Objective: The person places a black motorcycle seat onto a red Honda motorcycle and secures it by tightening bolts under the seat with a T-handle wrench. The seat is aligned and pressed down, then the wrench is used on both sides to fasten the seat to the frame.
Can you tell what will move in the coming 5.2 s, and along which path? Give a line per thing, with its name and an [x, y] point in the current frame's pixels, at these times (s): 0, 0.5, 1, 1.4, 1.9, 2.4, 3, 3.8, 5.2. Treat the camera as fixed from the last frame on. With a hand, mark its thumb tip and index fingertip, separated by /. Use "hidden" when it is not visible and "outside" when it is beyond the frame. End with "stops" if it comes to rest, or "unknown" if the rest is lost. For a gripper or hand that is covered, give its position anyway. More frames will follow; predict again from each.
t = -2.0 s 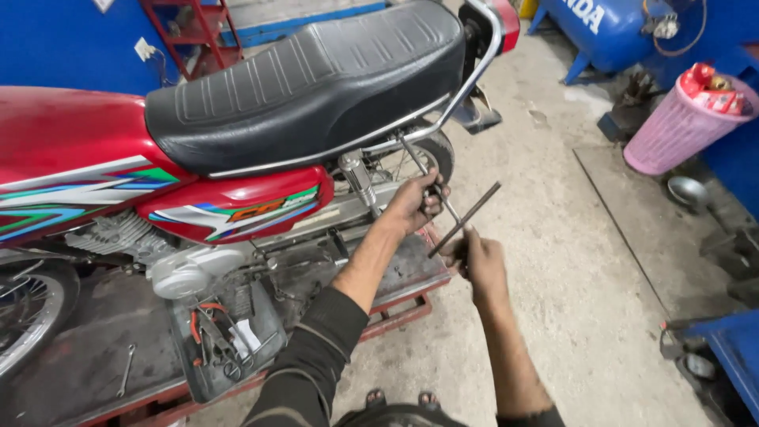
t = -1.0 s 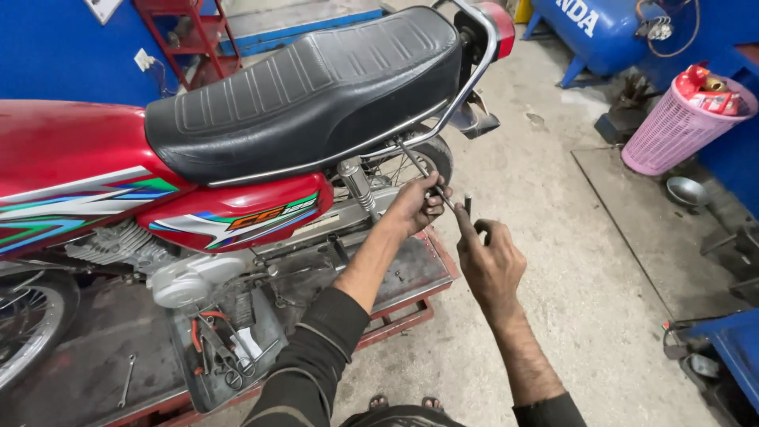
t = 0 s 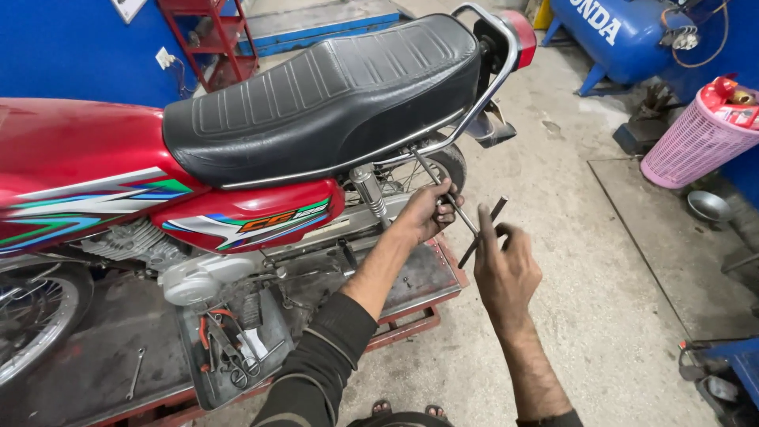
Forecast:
metal T-handle socket wrench: [457, 209] [455, 209] [456, 204] [456, 204] [454, 204] [456, 205] [453, 200] [449, 206] [447, 193]
left hand: [448, 178]/[454, 189] [448, 178]/[454, 189] [446, 173]/[453, 183] [445, 173]/[451, 182] [443, 172]/[450, 181] [443, 171]/[450, 180] [441, 169]/[448, 179] [444, 173]/[450, 182] [497, 215]/[488, 213]
right hand: [488, 233]/[482, 207] [490, 246]/[490, 249] [489, 221]/[461, 259] [457, 236]/[476, 243] [468, 237]/[471, 254] [478, 245]/[482, 225] [476, 240]/[474, 225] [499, 246]/[508, 236] [466, 215]/[466, 221]

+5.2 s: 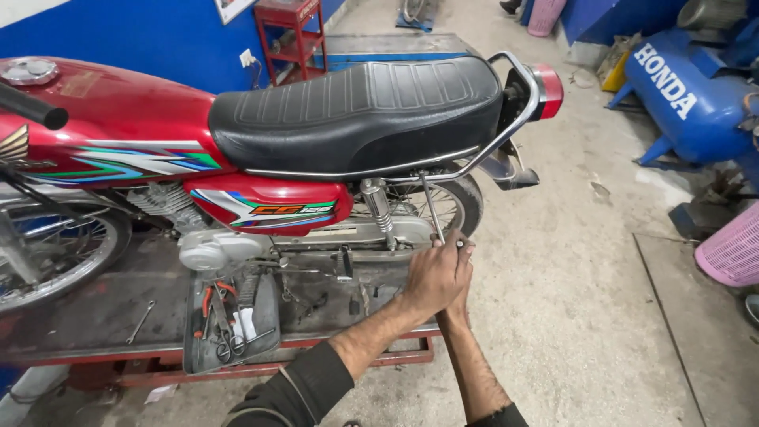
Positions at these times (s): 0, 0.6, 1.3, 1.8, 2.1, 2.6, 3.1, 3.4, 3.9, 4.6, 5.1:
metal T-handle socket wrench: [434, 219] [432, 221] [436, 238] [437, 238] [435, 237] [437, 240] [437, 242] [435, 238] [435, 250] [446, 282] [536, 308]
left hand: [474, 250]/[469, 247] [466, 241]/[465, 238] [458, 278]/[454, 307] [460, 272]/[455, 303] [453, 284]/[441, 314] [458, 295]/[451, 314] [460, 289]/[444, 300] [464, 285]/[442, 300] [400, 254]/[403, 259] [404, 243]/[406, 241] [479, 250]/[481, 250]
right hand: [448, 244]/[449, 251] [445, 244]/[451, 238] [477, 235]/[453, 234] [473, 232]/[444, 236] [480, 233]/[446, 238] [488, 235]/[445, 251] [498, 241]/[457, 252] [498, 241]/[460, 250] [455, 253]/[437, 247] [457, 311]/[452, 301] [578, 335]/[567, 326]

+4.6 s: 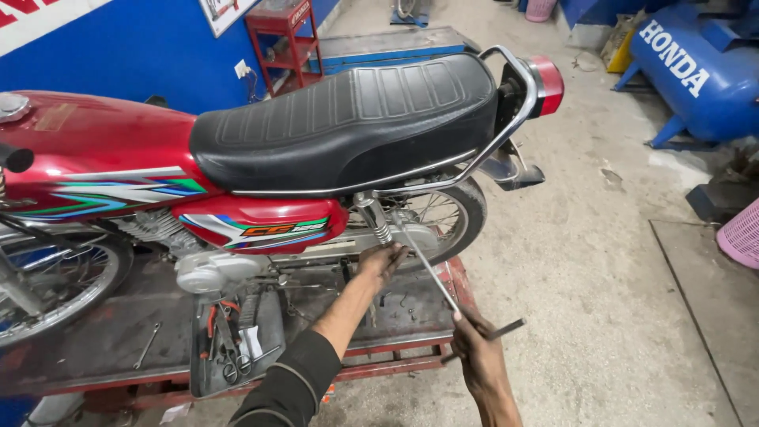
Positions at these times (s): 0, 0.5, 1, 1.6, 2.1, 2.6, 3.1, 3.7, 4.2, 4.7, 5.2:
metal T-handle socket wrench: [440, 286] [540, 306] [626, 272] [607, 156] [545, 103] [464, 81] [390, 82] [373, 86] [384, 80] [381, 87] [381, 87]
left hand: [399, 246]/[401, 244] [479, 247]/[481, 248] [566, 220]/[570, 222] [553, 133]/[558, 133] [495, 100]/[494, 101] [420, 88]/[421, 88] [354, 100]/[353, 99] [374, 107]/[375, 110] [387, 88]/[397, 98] [383, 95]/[393, 102] [390, 90]/[402, 110]
right hand: [452, 316]/[448, 305] [584, 333]/[572, 324] [672, 292]/[658, 284] [638, 154]/[628, 158] [573, 95]/[568, 98] [487, 68]/[486, 73] [406, 67]/[407, 71] [379, 70]/[379, 79] [384, 64]/[383, 71] stops

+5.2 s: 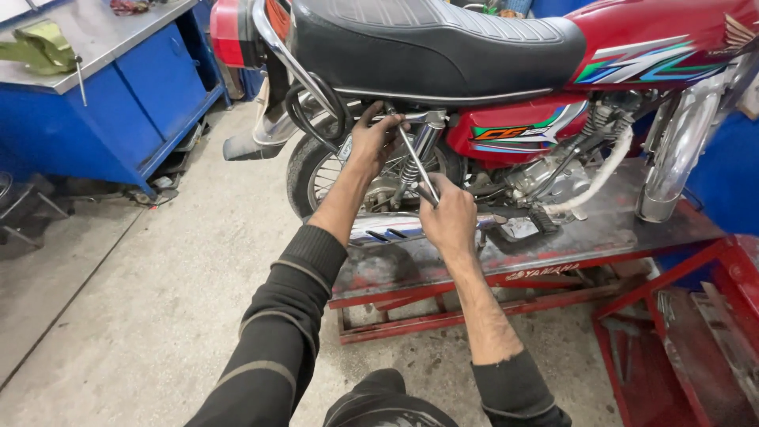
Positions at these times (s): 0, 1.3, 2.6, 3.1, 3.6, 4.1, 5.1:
metal T-handle socket wrench: [417, 164] [418, 138] [417, 150] [417, 144] [417, 148] [428, 150] [420, 150]
left hand: [400, 117]/[380, 103] outside [429, 145]/[426, 157] [430, 143]/[427, 155] [427, 133]/[431, 149] [433, 142]/[437, 154] [424, 134]/[429, 148]
right hand: [425, 186]/[422, 181] [425, 165]/[428, 153] [450, 180]/[416, 195] [452, 176]/[418, 199] [451, 180]/[436, 205] [452, 191]/[433, 213] [456, 180]/[417, 201]

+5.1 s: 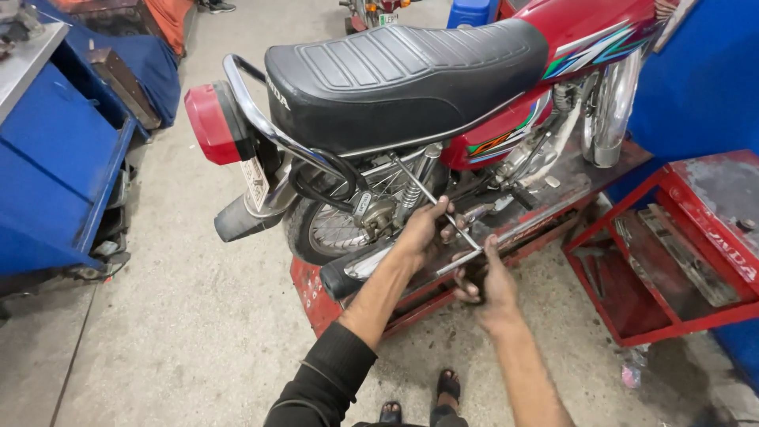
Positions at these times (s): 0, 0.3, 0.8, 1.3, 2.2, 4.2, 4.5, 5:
metal T-handle socket wrench: [446, 213] [446, 211] [445, 210] [435, 202] [425, 207] [444, 222] stops
left hand: [445, 197]/[452, 208] [446, 196]/[453, 208] [446, 196]/[452, 207] [387, 44]/[359, 22] [394, 67]/[367, 48] [429, 184]/[435, 198] [431, 186]/[437, 200] [447, 199]/[455, 213]
right hand: [490, 236]/[458, 263] [467, 262]/[486, 248] [478, 246]/[464, 227] [466, 225]/[449, 206] [444, 220]/[425, 216] [480, 246]/[454, 269] [462, 263]/[482, 265] [485, 260]/[489, 236]

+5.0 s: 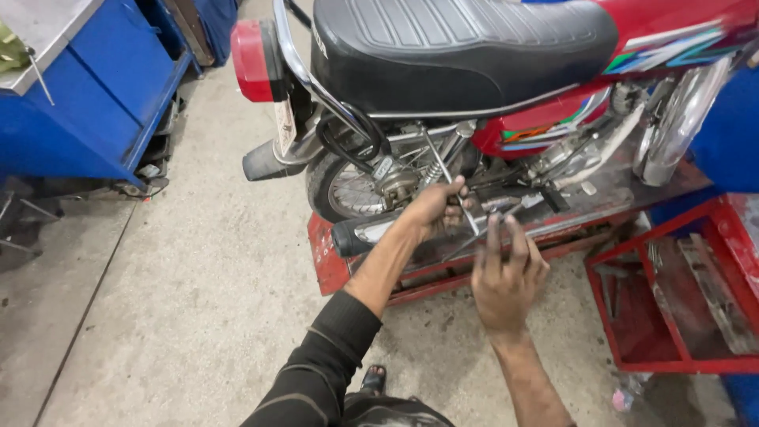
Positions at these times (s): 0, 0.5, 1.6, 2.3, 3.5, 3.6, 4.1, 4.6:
metal T-handle socket wrench: [458, 196] [459, 193] [450, 185] [451, 191] [449, 183] [450, 189] [445, 194] [444, 193]
left hand: [463, 178]/[468, 193] [459, 168]/[466, 184] [457, 169]/[463, 183] [455, 168]/[456, 181] [453, 160]/[458, 175] [452, 161]/[458, 176] [448, 164]/[452, 179] [445, 160]/[450, 174]
right hand: [485, 243]/[493, 218] [480, 241]/[495, 242] [478, 229]/[470, 207] [499, 228]/[514, 219] [459, 201]/[463, 232] [492, 192]/[474, 240] [431, 236]/[445, 220] [508, 211]/[472, 226]

